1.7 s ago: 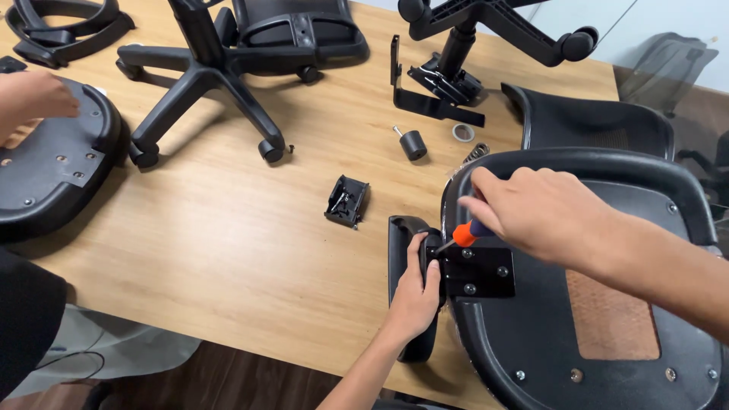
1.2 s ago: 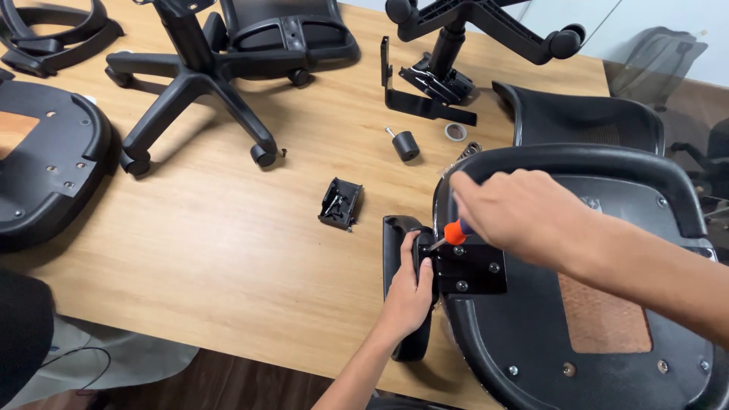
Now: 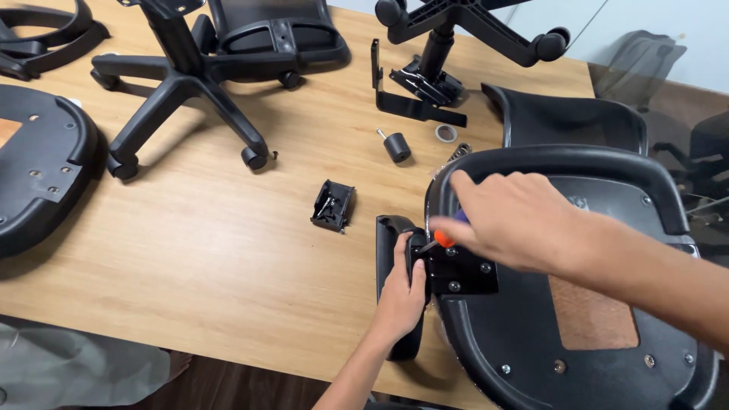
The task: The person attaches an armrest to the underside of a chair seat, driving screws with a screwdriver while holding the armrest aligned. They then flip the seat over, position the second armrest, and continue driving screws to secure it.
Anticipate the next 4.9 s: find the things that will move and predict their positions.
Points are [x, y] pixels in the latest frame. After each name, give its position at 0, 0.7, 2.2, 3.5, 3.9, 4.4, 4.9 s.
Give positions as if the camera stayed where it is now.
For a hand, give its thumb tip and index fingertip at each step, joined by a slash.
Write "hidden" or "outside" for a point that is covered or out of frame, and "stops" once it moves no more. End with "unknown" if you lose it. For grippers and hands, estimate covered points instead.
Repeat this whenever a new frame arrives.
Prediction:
orange and blue screwdriver: [444, 237] [435, 236] [482, 189] [421, 274] [416, 283] [416, 269] [478, 252]
left hand: [419, 261]/[409, 231] [416, 260]/[407, 230] [420, 264]/[411, 234] [424, 294]/[405, 240] [422, 298]/[410, 243] [429, 295]/[419, 266] [428, 292]/[428, 281]
right hand: [444, 220]/[476, 202] [439, 242]/[446, 214] [504, 197]/[502, 173] [435, 294]/[422, 275] [431, 303]/[419, 277] [431, 297]/[426, 261] [503, 273]/[492, 241]

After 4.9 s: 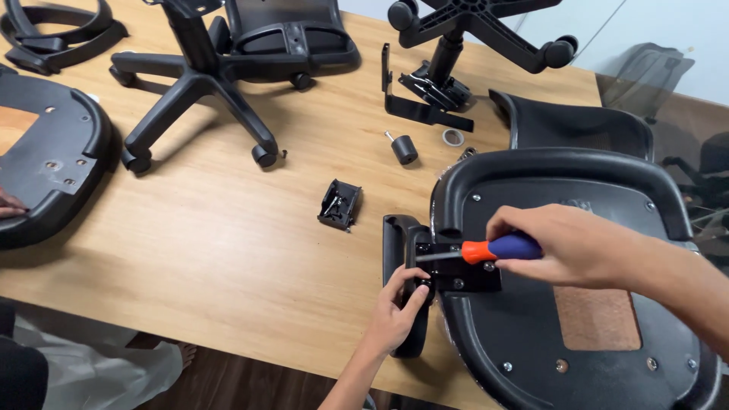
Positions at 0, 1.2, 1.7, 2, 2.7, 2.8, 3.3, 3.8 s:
orange and blue screwdriver: [475, 252] [448, 282] [453, 277] [446, 274] [442, 268] stops
left hand: [426, 291]/[427, 280] [434, 302]/[430, 273] [439, 305]/[408, 243] [436, 297]/[408, 241] [443, 289]/[404, 234] [442, 287]/[403, 235] stops
right hand: [499, 272]/[489, 241] [450, 285]/[454, 253] [457, 260]/[473, 240] [461, 275]/[434, 239] [439, 255]/[460, 240] [444, 267]/[454, 235] [454, 275]/[457, 228] [433, 254]/[450, 235]

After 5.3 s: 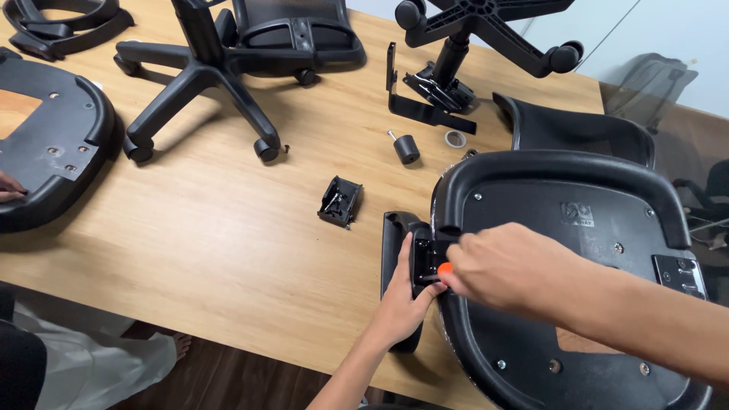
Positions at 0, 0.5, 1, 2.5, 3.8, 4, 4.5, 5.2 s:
orange and blue screwdriver: [445, 271] [451, 263] [450, 264] [451, 259] [434, 271] [433, 273] [431, 274] [454, 267]
right hand: [457, 278]/[469, 261] [467, 268]/[468, 240] [481, 276]/[462, 234] [457, 257]/[474, 224] [452, 286]/[439, 258] [449, 285]/[456, 270] [449, 279]/[454, 265] [456, 288]/[463, 284]

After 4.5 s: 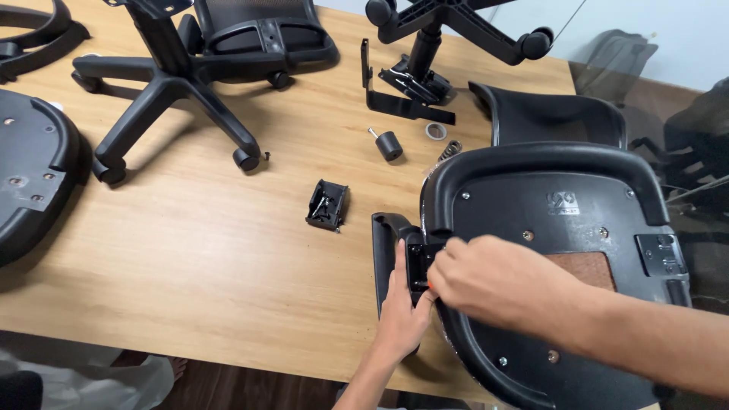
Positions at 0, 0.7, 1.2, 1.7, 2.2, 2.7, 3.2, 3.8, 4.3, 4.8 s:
orange and blue screwdriver: [433, 286] [455, 277] [471, 270] [616, 214] [678, 251] [703, 258] outside outside [688, 336] [680, 333]
black padded chair seat: [558, 271] [558, 271] [558, 271] [599, 292] [553, 285] [560, 289] [594, 288] [560, 334] [514, 305] [508, 304]
black loop armrest: [393, 282] [394, 283] [400, 286] [412, 292] [402, 299] [407, 254] [413, 182] [387, 216] [379, 230] [374, 249]
black loop armrest: hidden hidden hidden hidden [668, 269] [669, 268] [668, 197] [692, 233] [670, 259] [661, 277]
left hand: [435, 289]/[394, 241] [435, 287]/[396, 241] [438, 287]/[396, 240] [415, 282]/[398, 246] [420, 240]/[394, 248] [397, 242]/[395, 242] [393, 223]/[409, 240] [411, 266]/[399, 280] [408, 286]/[399, 279] [406, 310]/[396, 282]
right hand: [452, 290]/[455, 275] [459, 298]/[466, 293] [486, 286]/[496, 262] [625, 228]/[624, 215] [665, 251]/[663, 264] [679, 244]/[668, 259] [712, 255]/[698, 258] [728, 280]/[699, 277] [672, 312]/[659, 307] [664, 320]/[660, 323]

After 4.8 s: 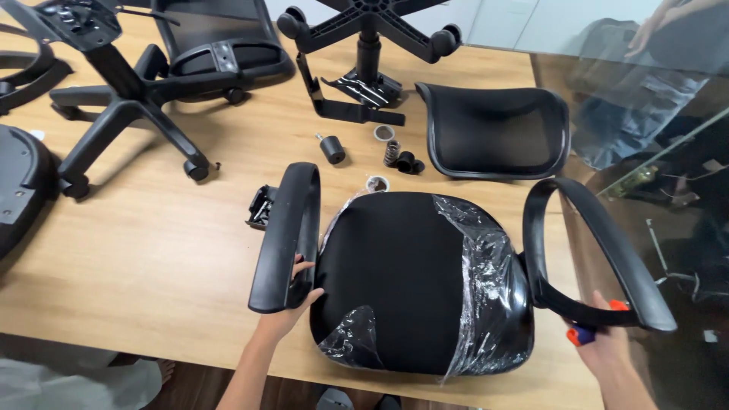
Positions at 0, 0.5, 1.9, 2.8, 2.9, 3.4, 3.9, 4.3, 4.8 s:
orange and blue screwdriver: [615, 309] [614, 305] [603, 227] [607, 230] [607, 231] [608, 230] [609, 231] [617, 230] [614, 233]
black loop armrest: [595, 253] [595, 258] [578, 249] stops
left hand: [321, 291]/[310, 266] [304, 288]/[297, 270] [295, 233]/[290, 201] [294, 229]/[279, 201] [294, 229]/[279, 202] [291, 225]/[276, 198] [291, 224]/[277, 198] [292, 221]/[273, 187] [289, 222]/[274, 194]
right hand: [600, 297]/[596, 299] [603, 280]/[600, 296] [591, 249]/[617, 225] [587, 248]/[627, 246] [586, 249]/[628, 249] [590, 246]/[627, 252] [590, 249]/[629, 252] [596, 246]/[632, 233] [592, 245]/[621, 242]

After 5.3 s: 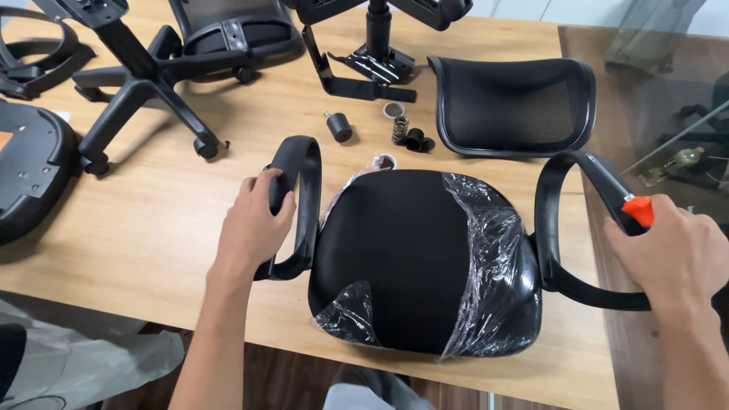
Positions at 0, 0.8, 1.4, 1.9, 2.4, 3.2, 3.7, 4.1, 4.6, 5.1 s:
left hand: [290, 196]/[276, 172] [292, 197]/[278, 172] [292, 198]/[279, 172] [292, 197]/[280, 173] [294, 197]/[281, 173] [294, 196]/[281, 172] [289, 192]/[256, 147] [290, 192]/[281, 173] stops
right hand: [614, 225]/[647, 229] [633, 218]/[653, 231] [636, 219]/[653, 234] [636, 219]/[655, 231] [638, 220]/[656, 232] [638, 221]/[658, 230] [639, 223]/[661, 222] [635, 220]/[658, 217] [637, 218]/[657, 216] [636, 218]/[659, 222]

